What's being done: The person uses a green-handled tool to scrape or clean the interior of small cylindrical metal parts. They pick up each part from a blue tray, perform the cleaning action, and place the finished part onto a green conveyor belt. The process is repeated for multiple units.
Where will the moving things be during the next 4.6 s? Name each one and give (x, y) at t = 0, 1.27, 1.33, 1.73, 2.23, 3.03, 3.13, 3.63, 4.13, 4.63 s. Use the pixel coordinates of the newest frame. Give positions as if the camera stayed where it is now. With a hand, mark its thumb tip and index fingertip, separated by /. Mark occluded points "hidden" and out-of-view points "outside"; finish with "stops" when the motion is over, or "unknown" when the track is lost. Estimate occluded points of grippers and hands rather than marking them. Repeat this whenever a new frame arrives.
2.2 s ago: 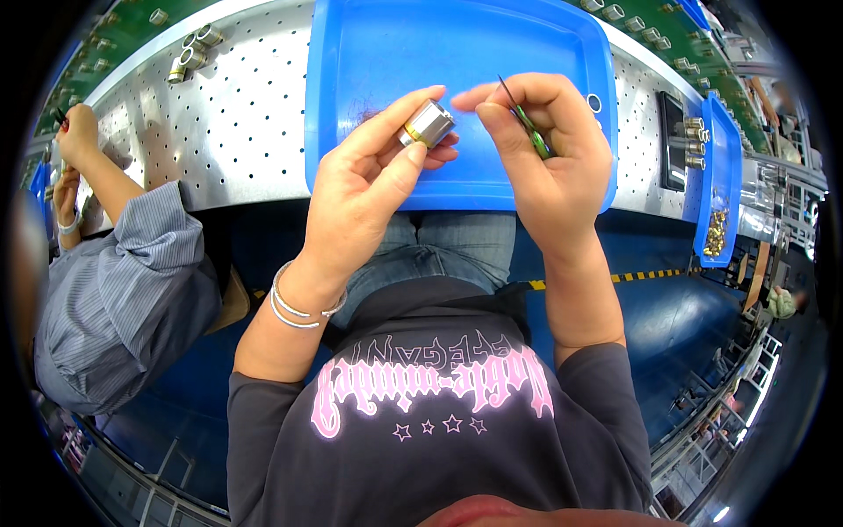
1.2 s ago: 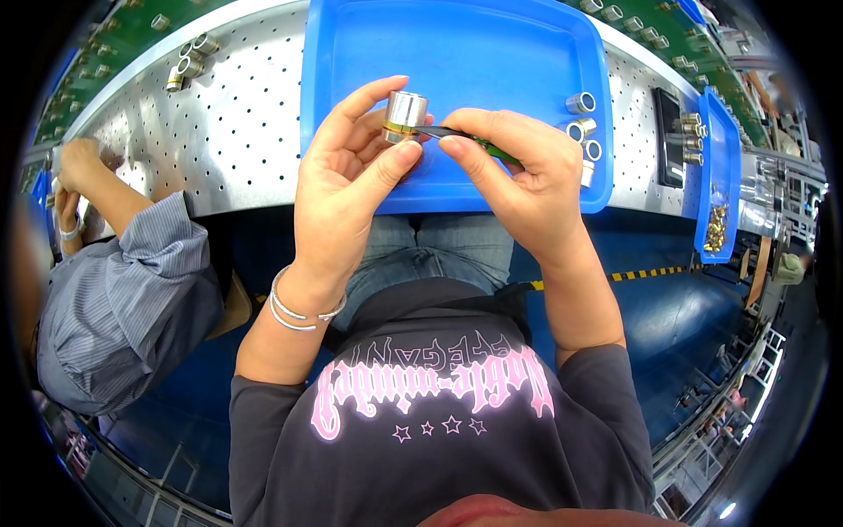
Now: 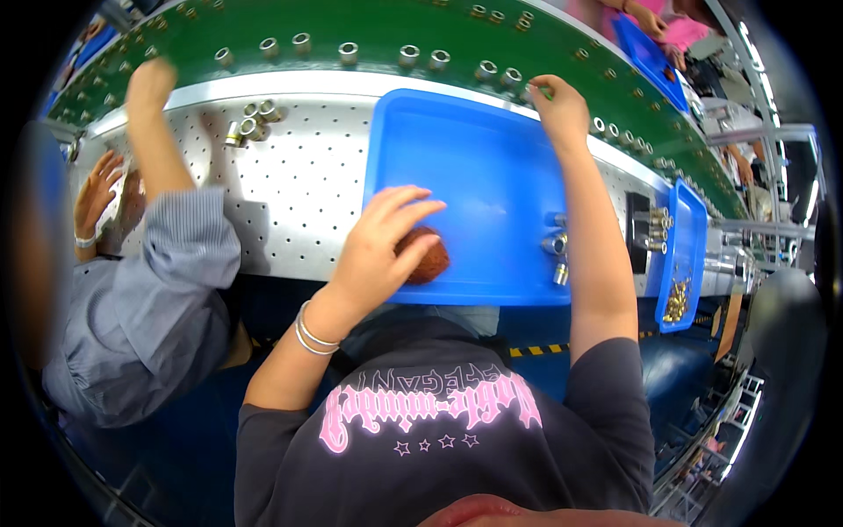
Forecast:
green-handled snips: (545, 91) (490, 185) (490, 191) (513, 198) (554, 196) (558, 210) (549, 213) (547, 221) (527, 212) (512, 219)
cylindrical metal fitting: (532, 91) (557, 104) stops
cylindrical metal fitting: hidden (433, 192) (438, 195) (456, 195) (466, 197) (466, 188) (467, 185) (470, 190) (479, 209) (477, 219)
left hand: (429, 236)/(437, 207) (414, 205)/(425, 176) (426, 209)/(431, 174) (452, 218)/(450, 171) (464, 207)/(461, 173) (462, 197)/(457, 162) (466, 197)/(460, 161) (475, 210)/(463, 161) (469, 225)/(476, 178) (470, 234)/(481, 180)
right hand: (529, 85)/(531, 83) (451, 200)/(448, 188) (451, 206)/(452, 191) (480, 193)/(477, 182) (519, 200)/(504, 200) (518, 211)/(509, 208) (512, 213)/(504, 211) (510, 215)/(520, 199) (506, 211)/(513, 200) (490, 221)/(499, 214)

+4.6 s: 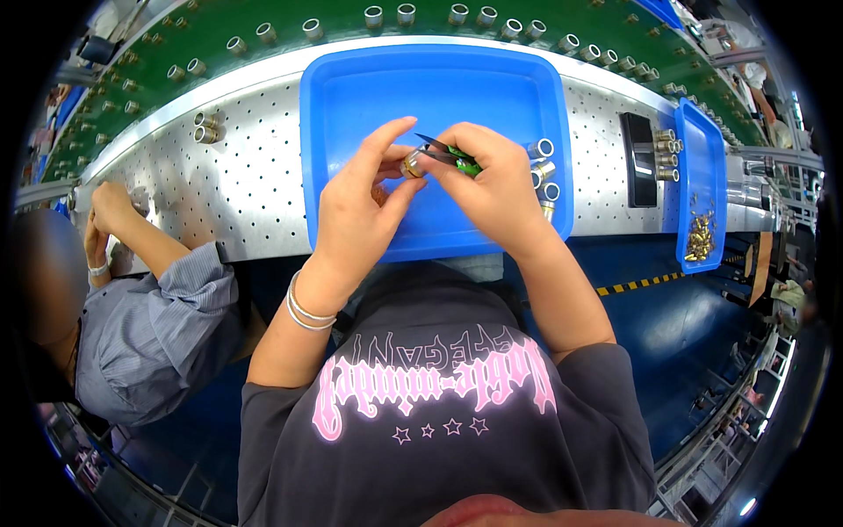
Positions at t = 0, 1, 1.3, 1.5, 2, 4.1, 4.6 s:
green-handled snips: (453, 157) (493, 136) (523, 136) (519, 149) (514, 164) (440, 160) (469, 152)
cylindrical metal fitting: (414, 165) (424, 172) (412, 154) (409, 149) (413, 150) (401, 143) (405, 142)
left hand: (414, 182)/(408, 123) (417, 191)/(411, 130) (403, 167)/(406, 129) (400, 163)/(406, 127) (407, 166)/(407, 125) (397, 157)/(395, 118) (394, 151)/(403, 119)
right hand: (425, 164)/(438, 155) (451, 144)/(451, 148) (472, 134)/(471, 138) (464, 146)/(468, 147) (451, 160)/(459, 158) (429, 167)/(429, 149) (438, 150)/(443, 140)

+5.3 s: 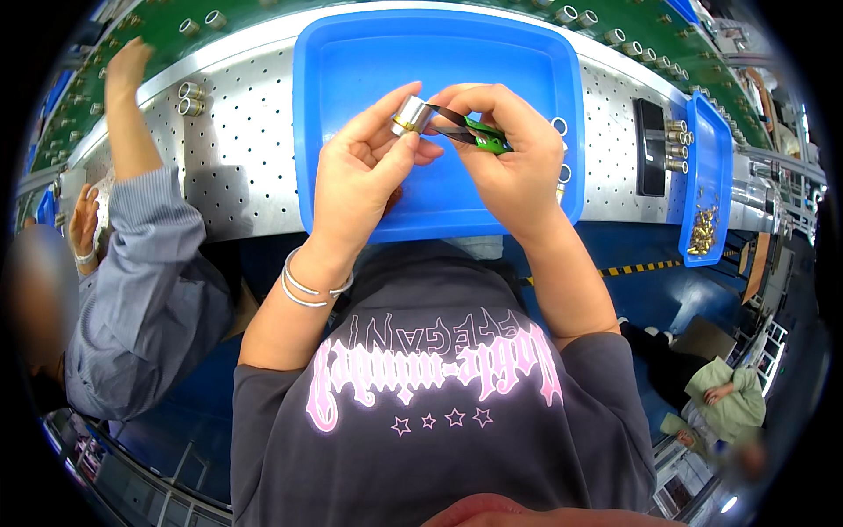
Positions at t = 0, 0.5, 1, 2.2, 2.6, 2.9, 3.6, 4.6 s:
green-handled snips: (474, 132) (480, 126) (459, 132) (460, 129) (461, 112) (445, 107) (456, 27) (205, 110)
cylindrical metal fitting: (411, 117) (414, 124) (391, 104) (412, 129) (408, 127) (394, 128) (415, 33) outside
left hand: (415, 137)/(415, 91) (411, 138)/(420, 96) (395, 122)/(391, 78) (417, 150)/(418, 97) (408, 147)/(409, 94) (406, 152)/(384, 100) (369, 129)/(349, 93) (254, 168)/(273, 161)
right hand: (460, 133)/(452, 110) (452, 121)/(456, 104) (432, 136)/(434, 111) (429, 135)/(425, 121) (427, 123)/(417, 114) (412, 118)/(398, 109) (422, 31)/(422, 29) (213, 108)/(205, 101)

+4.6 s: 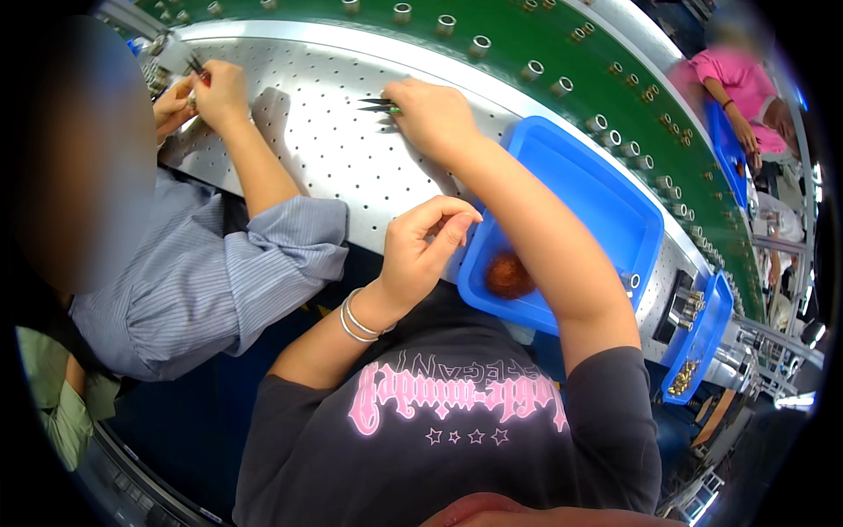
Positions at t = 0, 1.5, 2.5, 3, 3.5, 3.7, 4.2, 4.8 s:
green-handled snips: (387, 107) (611, 282) (626, 281) (635, 284) (634, 273) (632, 283) (634, 283) (597, 275)
cylindrical metal fitting: hidden (567, 248) (552, 232) (560, 241) (555, 244) (557, 242) (560, 254) (555, 235)
left hand: (462, 215)/(474, 217) (573, 273)/(576, 233) (565, 253)/(562, 219) (571, 266)/(573, 221) (564, 265)/(566, 227) (567, 261)/(570, 224) (565, 271)/(573, 236) (571, 259)/(567, 216)
right hand: (398, 112)/(391, 99) (590, 274)/(595, 268) (599, 271)/(598, 272) (604, 277)/(609, 265) (606, 269)/(608, 266) (606, 274)/(609, 271) (609, 273)/(617, 265) (587, 274)/(591, 258)

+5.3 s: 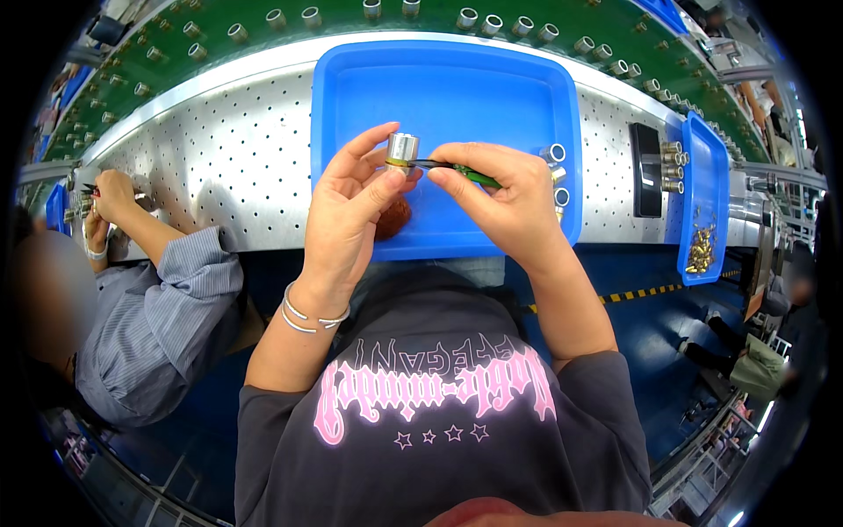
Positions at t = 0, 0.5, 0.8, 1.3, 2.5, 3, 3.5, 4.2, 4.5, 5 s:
green-handled snips: (460, 170) (437, 169) (444, 164) (473, 156) (478, 160) (450, 167) (457, 170) (498, 86) (490, 16) (596, 104)
cylindrical metal fitting: (402, 152) (397, 150) (398, 149) (404, 150) (409, 165) (387, 145) (398, 148) (453, 76) (470, 17) (483, 22)
left hand: (402, 171)/(393, 126) (393, 167)/(392, 127) (395, 163)/(393, 124) (385, 156)/(401, 125) (408, 179)/(416, 134) (392, 163)/(384, 118) (405, 170)/(393, 118) (424, 198)/(418, 131) (396, 188)/(402, 159) (294, 204)/(281, 145)
right hand: (438, 175)/(442, 157) (426, 178)/(428, 156) (438, 169)/(433, 150) (440, 153)/(447, 146) (454, 162)/(454, 140) (430, 175)/(433, 152) (435, 169)/(437, 155) (464, 84)/(463, 75) (477, 19)/(481, 14) (575, 95)/(571, 87)

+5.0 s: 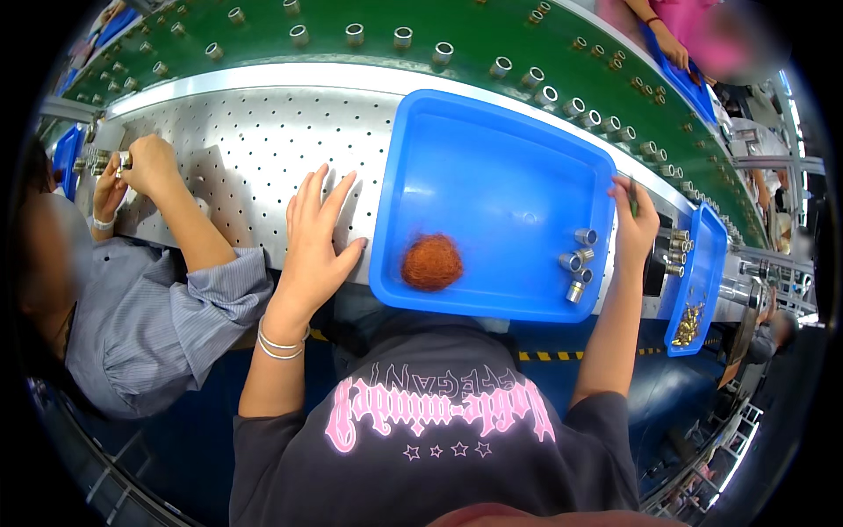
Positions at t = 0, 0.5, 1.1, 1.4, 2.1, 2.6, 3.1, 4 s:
green-handled snips: (632, 198) (640, 231) (634, 224) (632, 224) (632, 231) (647, 242) (643, 239) (637, 238)
left hand: (349, 234)/(351, 173) (356, 168)/(356, 164) (508, 266)/(524, 228) (462, 282)/(461, 270) (389, 227)/(411, 214) (356, 232)/(368, 224) (417, 246)/(438, 236) (445, 226)/(461, 218)
right hand: (617, 186)/(615, 177) (630, 217)/(626, 207) (623, 215)/(619, 206) (619, 213)/(617, 206) (625, 211)/(618, 237) (637, 221)/(631, 247) (635, 219)/(627, 239) (629, 218)/(626, 241)

